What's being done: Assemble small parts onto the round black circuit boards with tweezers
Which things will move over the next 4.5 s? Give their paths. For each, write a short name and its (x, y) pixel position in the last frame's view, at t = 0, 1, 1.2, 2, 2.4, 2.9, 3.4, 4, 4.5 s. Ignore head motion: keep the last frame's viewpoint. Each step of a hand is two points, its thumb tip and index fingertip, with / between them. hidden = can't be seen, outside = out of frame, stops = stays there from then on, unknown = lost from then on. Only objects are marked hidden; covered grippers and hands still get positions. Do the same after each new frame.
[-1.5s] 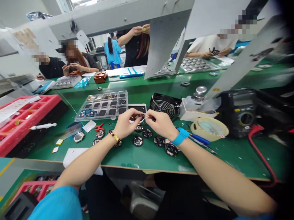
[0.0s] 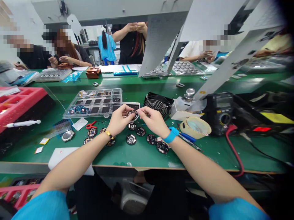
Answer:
black tweezers: (147, 114) (144, 117) (144, 118) (145, 117) (144, 118) (144, 121) (143, 121) (148, 114) (147, 116)
left hand: (136, 115)/(132, 113) (132, 114)/(131, 112) (132, 115)/(132, 112) (133, 115)/(133, 111) (133, 115)/(134, 112) (134, 116)/(135, 112) (132, 113)/(130, 110) (132, 113)/(136, 108) (132, 113)/(136, 109)
right hand: (138, 112)/(137, 115) (138, 117)/(136, 116) (137, 117)/(136, 116) (138, 115)/(138, 116) (139, 116)/(138, 116) (137, 119)/(137, 120) (137, 118)/(137, 119) (138, 112)/(137, 115) (139, 113)/(136, 115)

